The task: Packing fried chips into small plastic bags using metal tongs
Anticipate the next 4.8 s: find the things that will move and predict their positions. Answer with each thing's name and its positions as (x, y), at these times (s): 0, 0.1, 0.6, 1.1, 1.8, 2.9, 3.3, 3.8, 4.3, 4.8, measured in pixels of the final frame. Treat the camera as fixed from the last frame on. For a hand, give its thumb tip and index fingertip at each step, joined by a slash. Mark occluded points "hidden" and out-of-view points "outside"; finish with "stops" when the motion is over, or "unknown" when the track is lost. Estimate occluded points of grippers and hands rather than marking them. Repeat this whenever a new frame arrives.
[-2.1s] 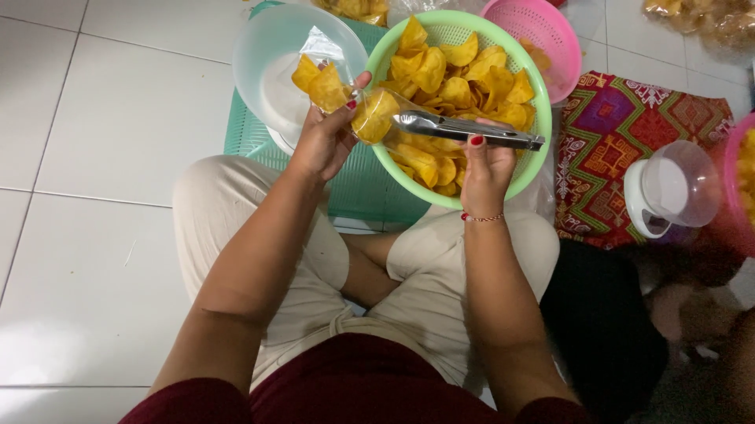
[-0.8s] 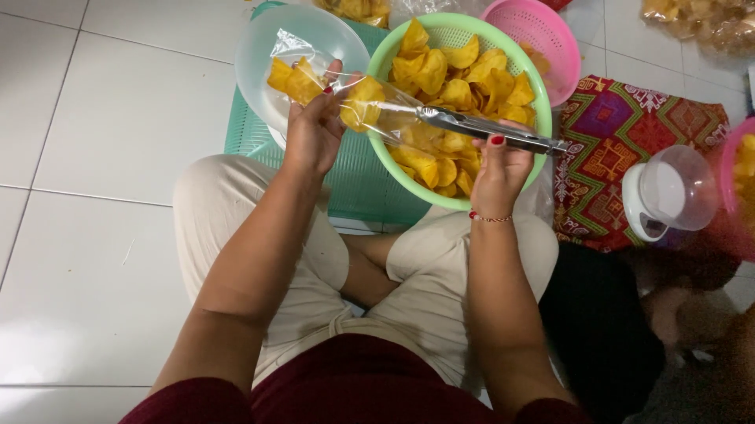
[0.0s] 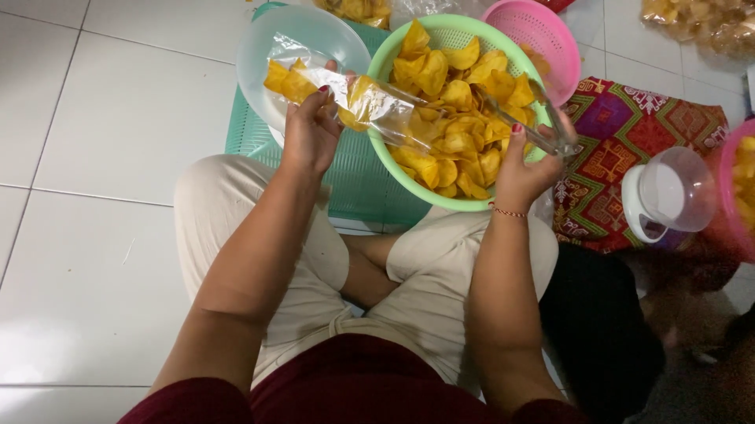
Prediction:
metal tongs: (528, 120) (523, 119) (531, 121) (510, 122) (524, 132) (517, 149) (467, 160) (550, 129) (502, 140) (542, 132)
left hand: (324, 91)/(316, 80) (325, 92)/(315, 82) (327, 91)/(316, 82) (329, 90)/(318, 79) (324, 97)/(323, 70) (315, 94)/(323, 68) (315, 93)/(327, 65) (313, 93)/(326, 67) (310, 93)/(312, 71) (305, 92)/(311, 75)
right hand: (520, 123)/(561, 111) (509, 124)/(542, 111) (518, 121)/(555, 112) (498, 125)/(520, 112) (517, 137)/(536, 125) (517, 150)/(528, 133) (451, 164)/(456, 154) (549, 134)/(574, 124) (491, 141)/(504, 130) (536, 134)/(558, 123)

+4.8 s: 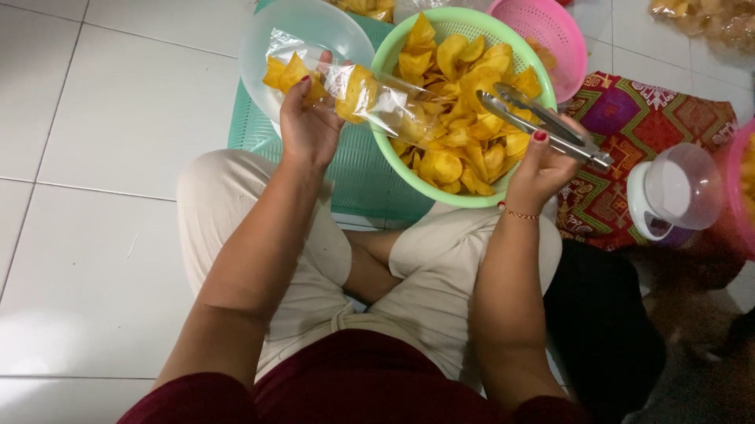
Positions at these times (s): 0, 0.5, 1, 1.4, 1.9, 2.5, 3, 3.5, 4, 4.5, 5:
metal tongs: (546, 126) (536, 128) (478, 137) (518, 128) (457, 128) (459, 126) (451, 130) (463, 131) (454, 136) (452, 134) (433, 140)
left hand: (306, 86)/(311, 68) (303, 82)/(311, 74) (315, 86)/(327, 68) (308, 84)/(308, 56) (333, 93)/(316, 53) (351, 101)/(344, 58) (335, 94)/(312, 50) (323, 85)/(341, 57) (335, 90)/(360, 66) (346, 92)/(352, 77) (325, 88)/(339, 54)
right hand: (540, 128)/(563, 117) (531, 144)/(546, 121) (472, 150)/(492, 126) (531, 141)/(540, 125) (460, 144)/(476, 121) (460, 146)/(475, 118) (462, 142)/(466, 125) (476, 137)/(476, 126) (465, 139)/(467, 128) (461, 143)/(467, 123) (431, 166)/(451, 130)

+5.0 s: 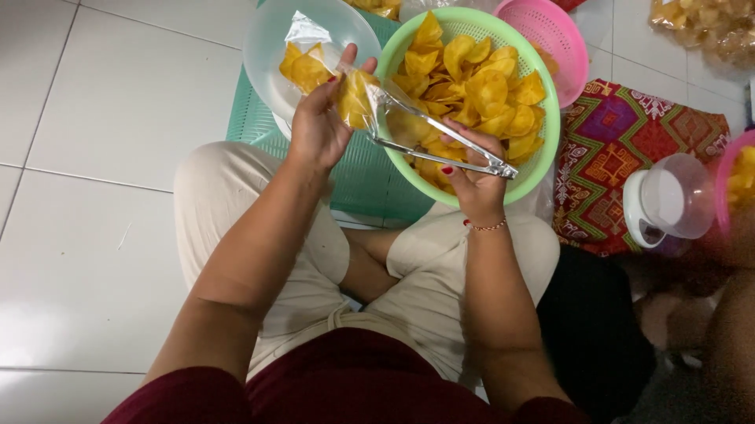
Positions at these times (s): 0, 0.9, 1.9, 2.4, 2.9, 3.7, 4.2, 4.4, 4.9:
metal tongs: (444, 141) (466, 142) (439, 149) (436, 150) (430, 147) (463, 155) (459, 208) (441, 211) (482, 220)
small clear plastic bag of chips: (347, 92) (358, 93) (358, 90) (366, 95) (366, 96) (346, 89) (333, 83) (333, 89) (335, 98)
left hand: (336, 85)/(351, 51) (332, 85)/(333, 55) (349, 87)/(373, 60) (370, 105)/(367, 73) (367, 106)/(380, 85) (305, 67)/(330, 51) (287, 60)/(316, 42) (291, 60)/(317, 47) (286, 59)/(311, 45)
right hand: (441, 167)/(462, 132) (469, 160)/(486, 139) (432, 166)/(454, 147) (427, 161)/(448, 144) (423, 166)/(443, 150) (453, 168)/(479, 156) (440, 229)/(472, 206) (425, 219)/(442, 207) (461, 250)/(517, 202)

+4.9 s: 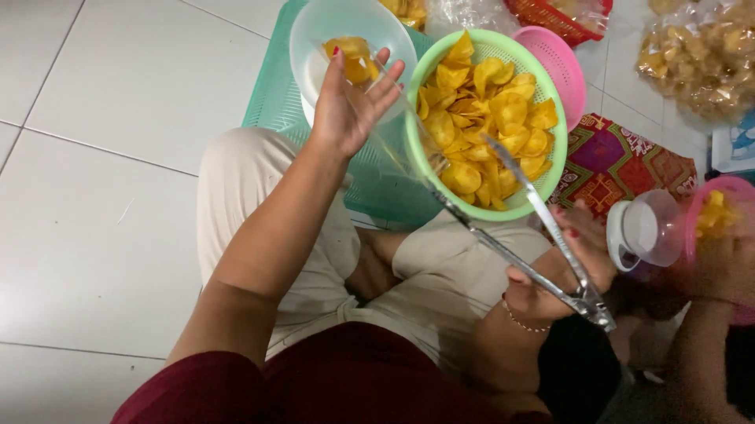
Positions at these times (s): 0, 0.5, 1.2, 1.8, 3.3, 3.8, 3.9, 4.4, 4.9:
metal tongs: (533, 241) (516, 208) (503, 185) (480, 149) (496, 129) (553, 157) (553, 168) (510, 202) (598, 238)
right hand: (506, 268)/(574, 230) (501, 212)/(540, 205) (491, 196)/(526, 173) (465, 154)/(493, 136) (482, 135)/(509, 115) (547, 157)/(569, 151) (550, 168)/(571, 162) (498, 209)/(519, 191) (608, 257)/(627, 237)

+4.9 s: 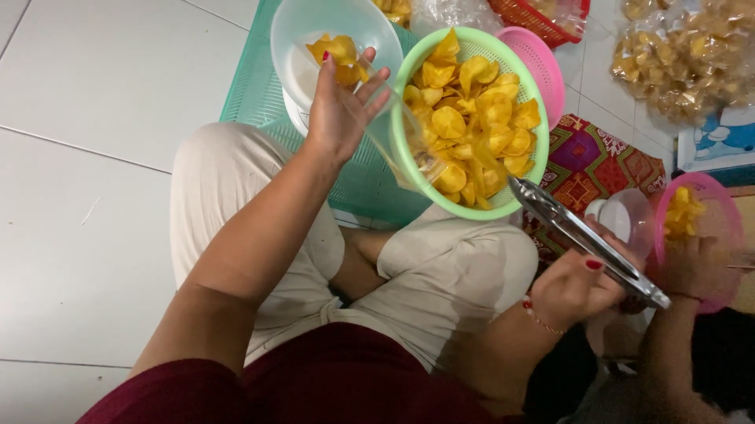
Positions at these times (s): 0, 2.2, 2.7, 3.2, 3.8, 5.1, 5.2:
metal tongs: (587, 241) hidden (677, 369) (567, 249) (537, 144) (578, 158) (572, 158)
small clear plastic bag of chips: (370, 104) (377, 111) (380, 117) (373, 111) (370, 115) stops
right hand: (598, 260)/(615, 241) (719, 248)/(716, 224) (649, 369)/(662, 361) (684, 233)/(697, 200) (535, 146)/(552, 134) (571, 162)/(588, 154) (566, 161)/(582, 152)

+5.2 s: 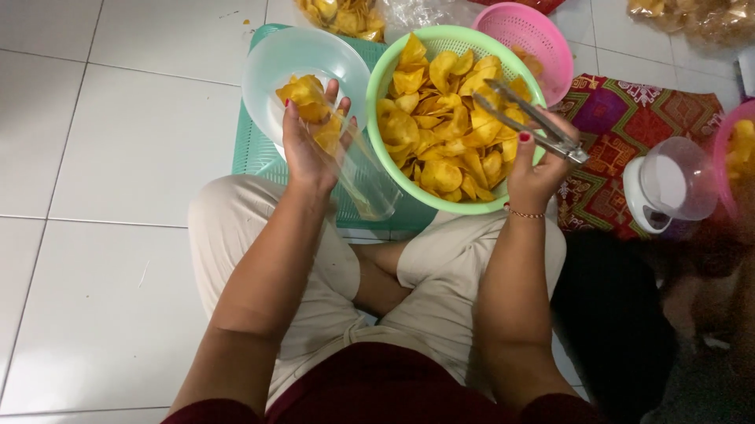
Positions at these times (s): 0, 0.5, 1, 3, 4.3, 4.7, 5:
metal tongs: (533, 122) (499, 127) (560, 161) hidden (654, 323) (667, 326) (632, 327)
small clear plastic bag of chips: (333, 139) (332, 139) (342, 131) (351, 153) (344, 143) stops
left hand: (281, 102)/(314, 82) (283, 102)/(316, 83) (284, 105)/(303, 81) (297, 118)/(320, 100) (296, 114)/(319, 94) stops
right hand: (527, 127)/(541, 113) (489, 130)/(502, 119) (580, 168)/(590, 146) unknown

